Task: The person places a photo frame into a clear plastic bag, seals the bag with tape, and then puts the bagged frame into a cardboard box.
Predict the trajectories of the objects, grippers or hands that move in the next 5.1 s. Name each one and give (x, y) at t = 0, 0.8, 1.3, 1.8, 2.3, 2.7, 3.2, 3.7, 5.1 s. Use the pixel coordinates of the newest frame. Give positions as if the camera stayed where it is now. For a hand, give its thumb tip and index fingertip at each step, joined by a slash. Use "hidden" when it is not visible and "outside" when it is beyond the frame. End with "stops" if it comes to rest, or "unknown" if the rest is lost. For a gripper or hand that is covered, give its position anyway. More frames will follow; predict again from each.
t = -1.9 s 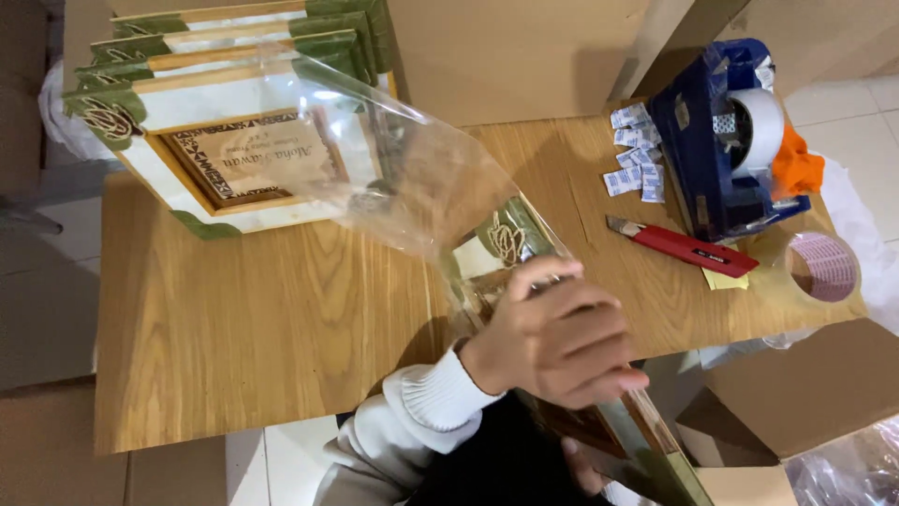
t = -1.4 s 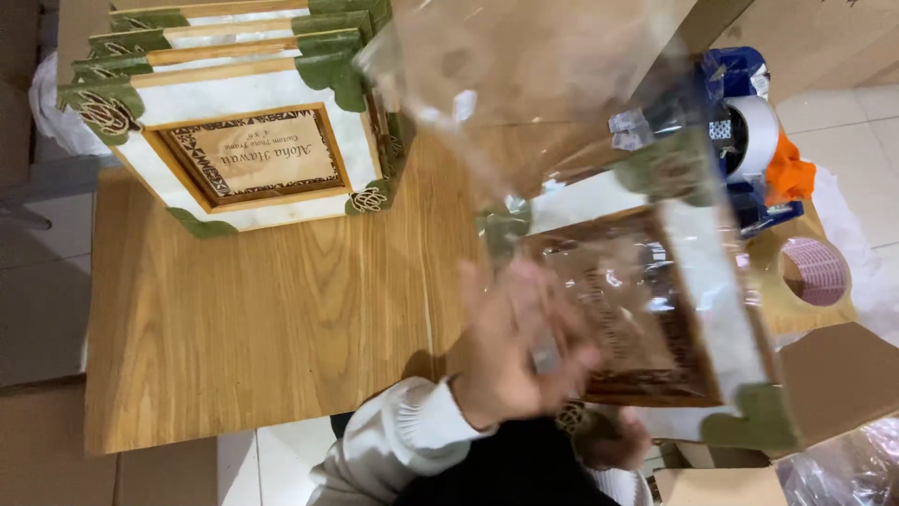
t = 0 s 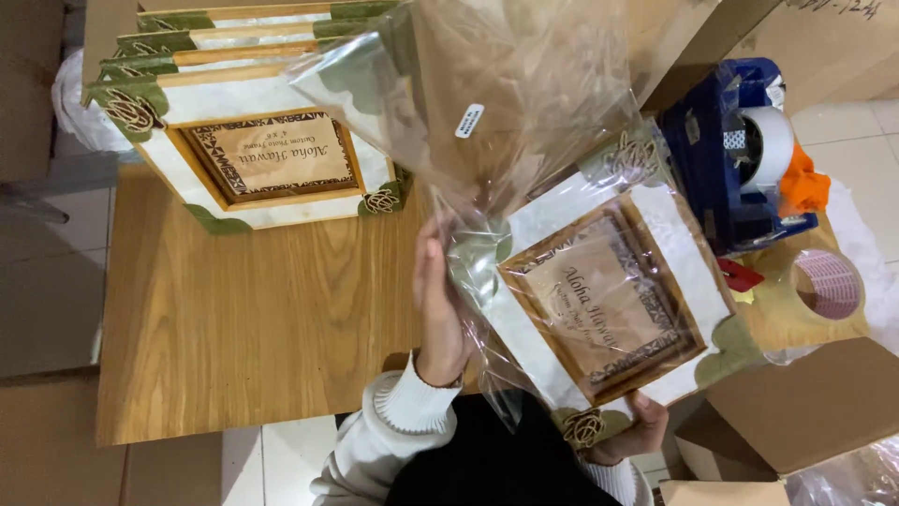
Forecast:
green and white photo frame: (601, 297) (605, 295) (559, 304) (551, 366) (552, 368) (551, 368) (581, 323) (568, 277) (575, 317)
clear plastic bag: (541, 183) (541, 185) (503, 201) (423, 310) (430, 296) (429, 296) (520, 227) (551, 182) (530, 219)
left hand: (438, 247)/(454, 216) (468, 252)/(482, 236) (449, 252)/(426, 225) (660, 372)/(578, 326) (673, 370)/(595, 337) (675, 379)/(600, 342) (595, 358)/(586, 312) (520, 285)/(489, 236) (402, 252)/(399, 204)
right hand: (638, 397)/(637, 355) (632, 413)/(630, 405) (671, 396)/(676, 367) (638, 435)/(672, 385) (633, 435)/(678, 395) (630, 433)/(665, 387) (657, 398)/(696, 357) (621, 361)/(627, 321) (652, 384)/(648, 350)

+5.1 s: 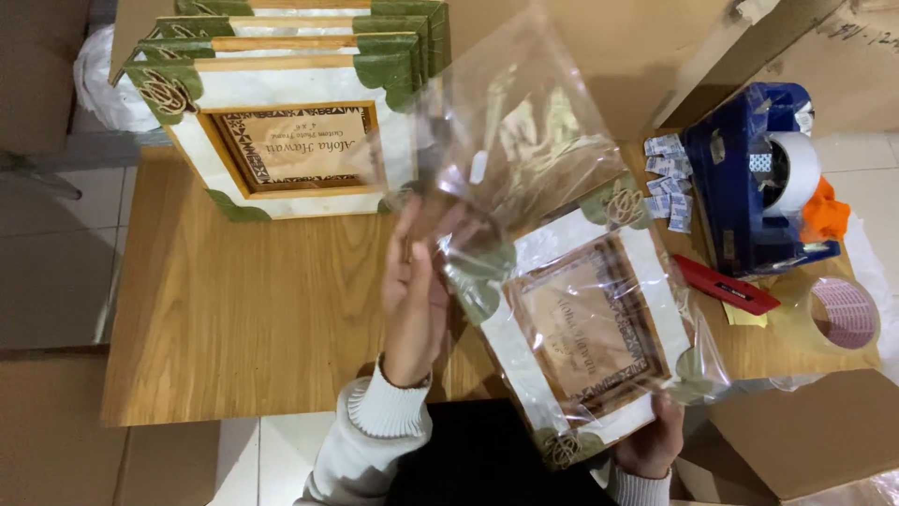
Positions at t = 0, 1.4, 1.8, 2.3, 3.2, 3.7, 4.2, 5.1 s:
green and white photo frame: (584, 326) (607, 288) (602, 272) (555, 313) (537, 317) stops
clear plastic bag: (545, 225) (621, 203) (625, 194) (570, 251) (550, 260) (548, 262) (546, 254) (540, 256)
left hand: (425, 250)/(422, 202) (486, 424)/(495, 261) (537, 361)/(511, 277) (492, 386)/(477, 318) (507, 246)/(515, 221) (517, 227)/(516, 219) (521, 209)/(512, 188) (440, 368)/(408, 263)
right hand: (659, 398)/(655, 364) (657, 377)/(665, 340) (649, 366)/(660, 346) (619, 402)/(621, 369) (548, 282)/(539, 244) (553, 284)/(531, 233) (555, 284)/(533, 229) (612, 414)/(622, 322)

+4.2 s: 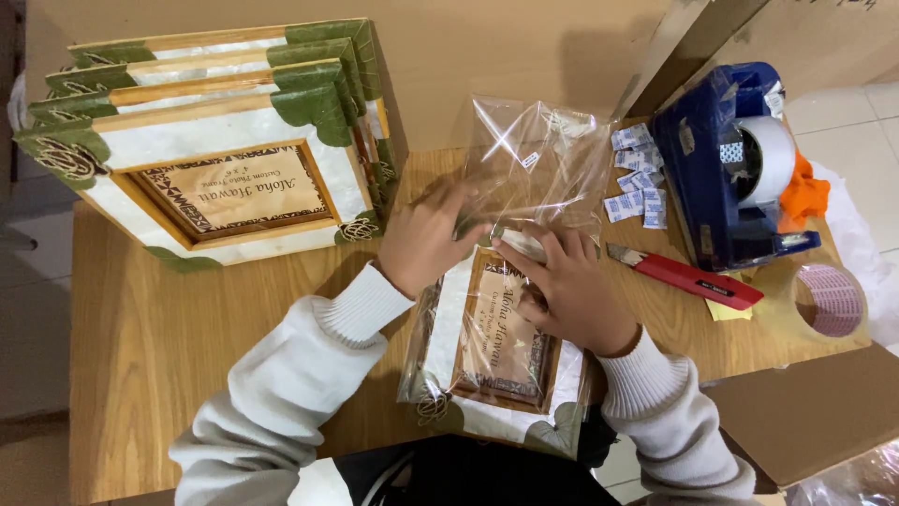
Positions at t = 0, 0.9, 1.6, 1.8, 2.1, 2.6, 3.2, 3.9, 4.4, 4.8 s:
green and white photo frame: (504, 335) (502, 341) (507, 323) (511, 305) (507, 297) (501, 297) (505, 277) (499, 305) (499, 308) (502, 319)
clear plastic bag: (511, 271) (500, 282) (505, 280) (502, 278) (500, 281) (497, 275) (499, 281) (494, 308) (496, 311) (498, 323)
left hand: (481, 224)/(469, 201) (406, 413)/(358, 307) (456, 437)/(416, 357) (464, 420)/(415, 364) (457, 416)/(404, 365) (460, 407)/(432, 329) (461, 390)/(429, 342) (424, 394)/(384, 321) (459, 386)/(434, 324) (440, 400)/(429, 331)
right hand: (526, 298)/(496, 244) (591, 441)/(595, 339) (549, 444)/(581, 372) (575, 416)/(597, 387) (568, 407)/(600, 374) (559, 403)/(575, 328) (551, 377)/(577, 348) (592, 380)/(606, 325) (554, 361)/(580, 311) (577, 376)/(585, 337)

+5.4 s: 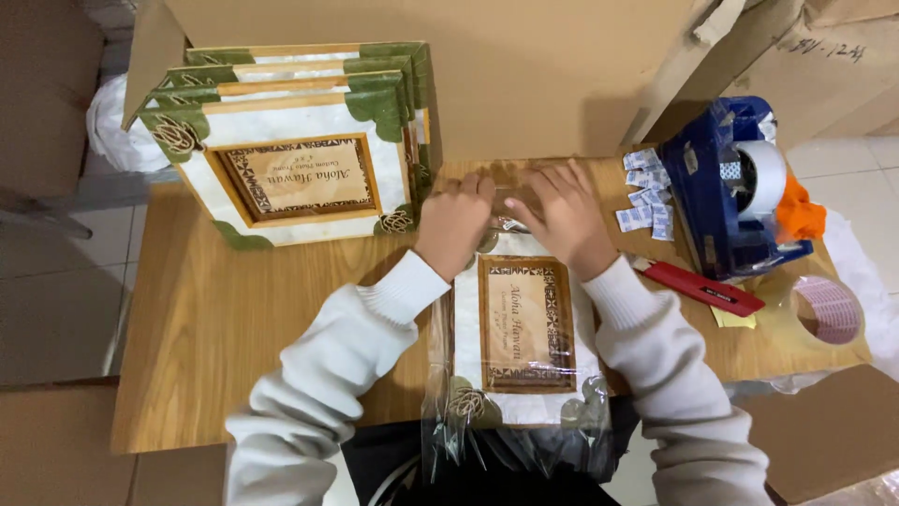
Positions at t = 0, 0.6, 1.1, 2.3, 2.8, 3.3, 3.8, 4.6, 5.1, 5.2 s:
left hand: (493, 227)/(484, 191) (482, 195)/(468, 195) (475, 194)/(475, 183) (479, 196)/(471, 195) (479, 194)/(472, 191) (474, 211)/(466, 208) (454, 234)/(449, 236) (467, 221)/(448, 226) (483, 248)/(460, 219) (480, 249)/(465, 224)
right hand: (510, 207)/(521, 181) (515, 213)/(518, 212) (517, 222)/(525, 227) (501, 223)/(494, 223) (501, 223)/(493, 221) (486, 227)/(485, 223) (477, 242)/(476, 239) (478, 241)/(487, 244) (493, 230)/(490, 224) (489, 231)/(490, 228)

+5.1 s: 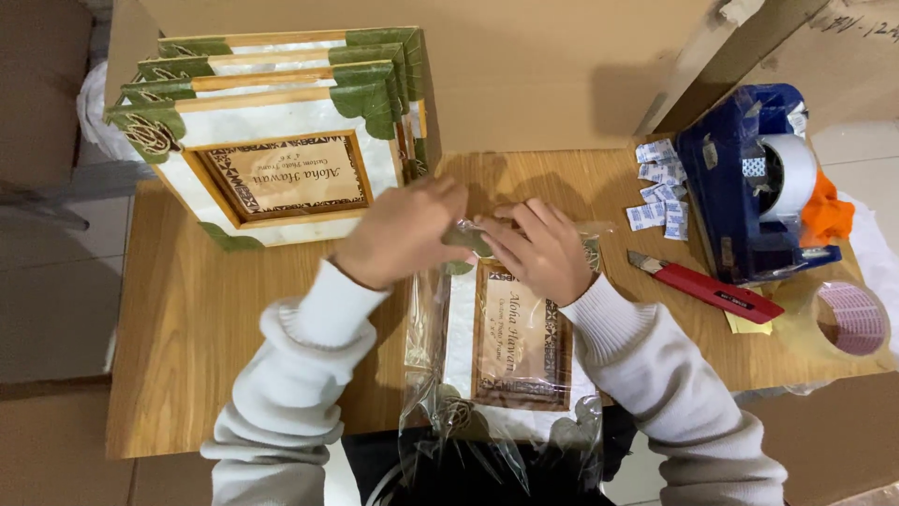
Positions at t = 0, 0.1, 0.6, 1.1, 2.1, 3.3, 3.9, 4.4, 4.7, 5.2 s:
left hand: (480, 256)/(456, 224) (479, 254)/(462, 226) (459, 231)/(454, 229) (463, 229)/(453, 234) (449, 213)/(439, 217) (432, 249)/(430, 248) (440, 258)/(428, 241) (427, 261)/(426, 255) (417, 251)/(422, 254) (396, 218)/(404, 200)
right hand: (492, 234)/(488, 227) (488, 236)/(489, 232) (483, 238)/(487, 243) (473, 245)/(484, 240) (461, 251)/(471, 254) (467, 255)/(471, 254) (469, 255)/(470, 254) (467, 254)/(469, 253) (472, 251)/(473, 249) (482, 227)/(486, 226)

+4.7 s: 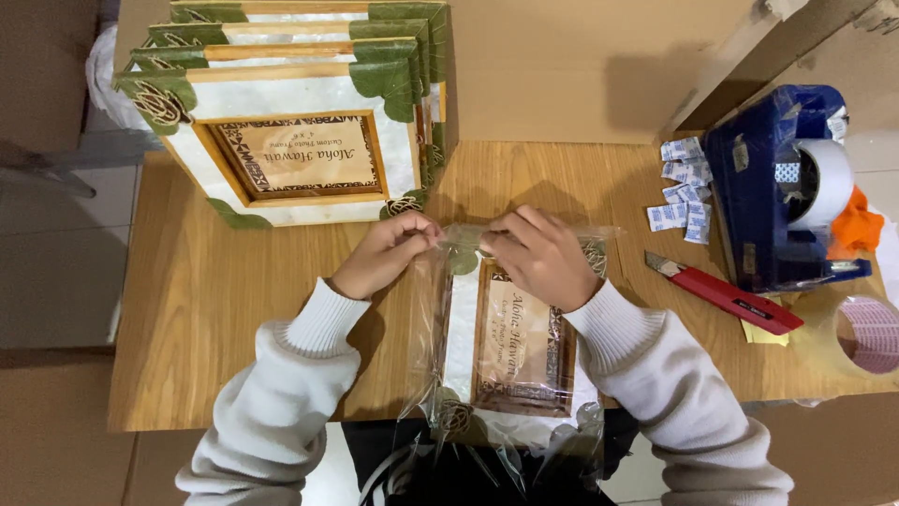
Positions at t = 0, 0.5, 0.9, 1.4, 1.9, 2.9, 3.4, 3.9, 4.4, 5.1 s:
green and white photo frame: (523, 339) (522, 339) (522, 337) (522, 337) (522, 350) (527, 334) (533, 318) (532, 317) (534, 312) (534, 309)
clear plastic bag: (508, 349) (507, 346) (503, 333) (505, 328) (506, 332) (509, 319) (518, 316) (519, 313) (518, 311) (520, 306)
left hand: (431, 242)/(436, 245) (412, 208)/(422, 190) (404, 227)/(392, 200) (418, 493)/(395, 390) (462, 466)/(427, 413) (449, 429)/(441, 387) (460, 422)/(446, 406) (450, 408)/(456, 350) (465, 405)/(482, 337) (463, 400)/(464, 368)
right hand: (489, 245)/(489, 244) (501, 221)/(505, 221) (593, 219)/(599, 205) outside/(603, 437) (570, 465)/(589, 433) (555, 441)/(596, 401) (568, 426)/(596, 414) (552, 424)/(563, 376) (545, 422)/(557, 373) (586, 430)/(566, 380)

